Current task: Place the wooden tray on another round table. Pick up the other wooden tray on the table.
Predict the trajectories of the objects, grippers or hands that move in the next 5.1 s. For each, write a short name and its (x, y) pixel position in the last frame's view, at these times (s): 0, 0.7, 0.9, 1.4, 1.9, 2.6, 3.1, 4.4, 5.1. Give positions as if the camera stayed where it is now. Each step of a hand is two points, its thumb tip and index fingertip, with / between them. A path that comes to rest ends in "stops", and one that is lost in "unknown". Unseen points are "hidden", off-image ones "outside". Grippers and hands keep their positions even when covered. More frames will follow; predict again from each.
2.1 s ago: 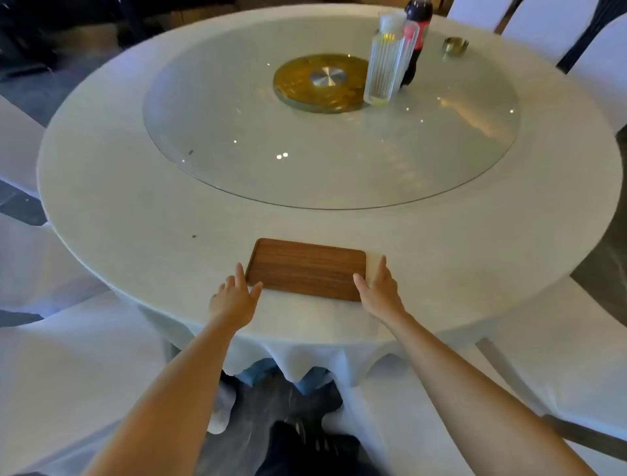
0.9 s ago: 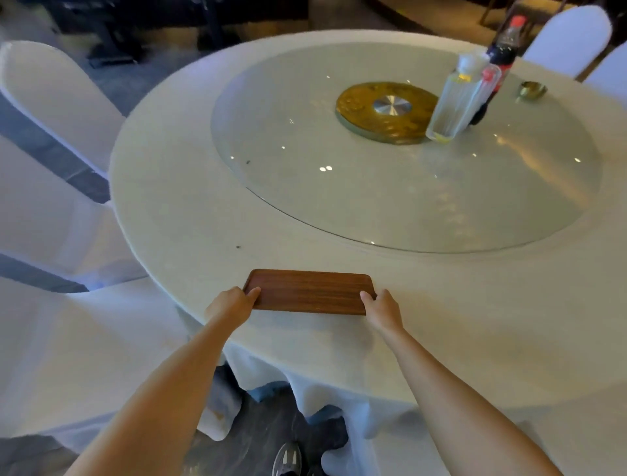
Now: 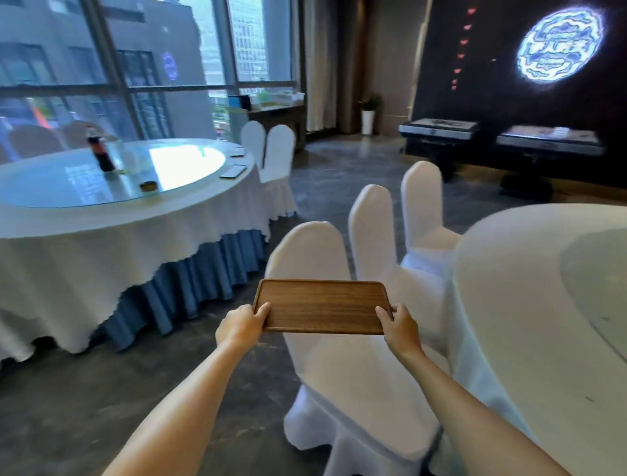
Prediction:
wooden tray with straight grain: (322, 306) (182, 258) (177, 229) (202, 194) (231, 166) (246, 157) (229, 163) (232, 175) (232, 176)
left hand: (265, 300)/(255, 324) (135, 262)/(127, 280) (135, 231)/(128, 247) (174, 193)/(170, 206) (209, 166)/(205, 176) (227, 158)/(228, 163) (213, 165)/(216, 175) (222, 179)/(228, 180) (226, 155)/(229, 157)
right hand: (377, 306)/(384, 310) (222, 250)/(230, 252) (211, 222)/(218, 226) (226, 191)/(232, 195) (250, 163)/(254, 166) (261, 152)/(264, 155) (241, 155)/(242, 158) (239, 166)/(241, 170) (238, 147)/(238, 149)

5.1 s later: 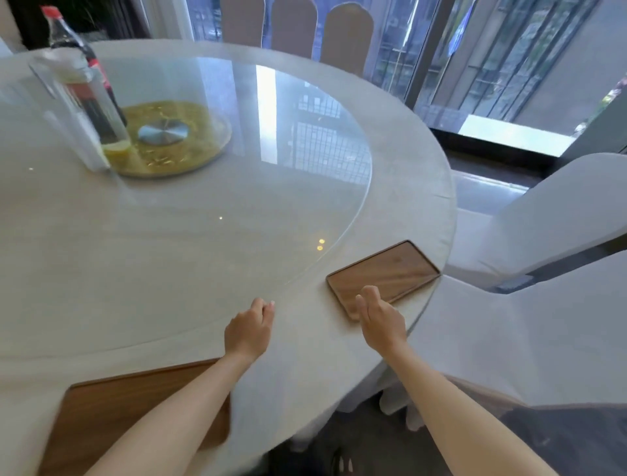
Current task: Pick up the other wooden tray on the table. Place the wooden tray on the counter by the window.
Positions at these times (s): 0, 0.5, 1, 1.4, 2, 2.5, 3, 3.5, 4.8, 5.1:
wooden tray with diagonal grain: (383, 278) (385, 279) (379, 279) (337, 273) (167, 365) (153, 408) (153, 410) (157, 407) (492, 383) outside
left hand: (268, 301)/(262, 318) (334, 288)/(326, 305) (336, 284)/(323, 302) (276, 270)/(267, 287) (72, 362)/(65, 387) (58, 409)/(57, 424) (53, 414)/(56, 425) (92, 406)/(69, 426) (443, 333)/(398, 355) outside
right hand: (361, 295)/(365, 295) (429, 261)/(431, 254) (428, 261)/(432, 271) (402, 259)/(405, 278) (245, 345)/(250, 353) (230, 389)/(238, 396) (226, 402)/(237, 399) (222, 389)/(248, 391) (603, 438)/(588, 475) outside

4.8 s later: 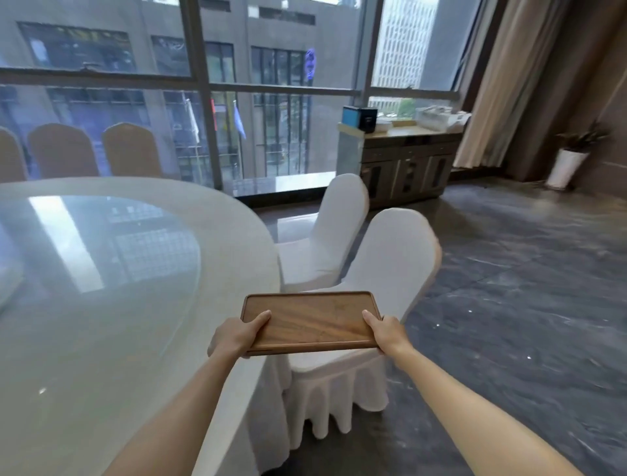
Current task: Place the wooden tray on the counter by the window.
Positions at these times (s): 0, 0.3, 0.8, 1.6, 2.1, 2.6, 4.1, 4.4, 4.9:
wooden tray with diagonal grain: (311, 320) (424, 269) (505, 227) (502, 173) (487, 152) (464, 137) (421, 120) (411, 121) (400, 124)
left hand: (270, 309)/(253, 343) (389, 254)/(372, 278) (474, 215)/(459, 231) (486, 165)/(474, 176) (473, 147)/(464, 158) (453, 133)/(447, 141) (415, 119)/(413, 123) (405, 121)/(405, 125) (395, 123)/(392, 128)
right hand: (363, 309)/(368, 332) (474, 266)/(485, 286) (553, 227)/(558, 243) (530, 171)/(529, 182) (508, 149)/(509, 156) (480, 134)/(481, 139) (429, 118)/(432, 120) (418, 120)/(420, 122) (407, 122)/(409, 124)

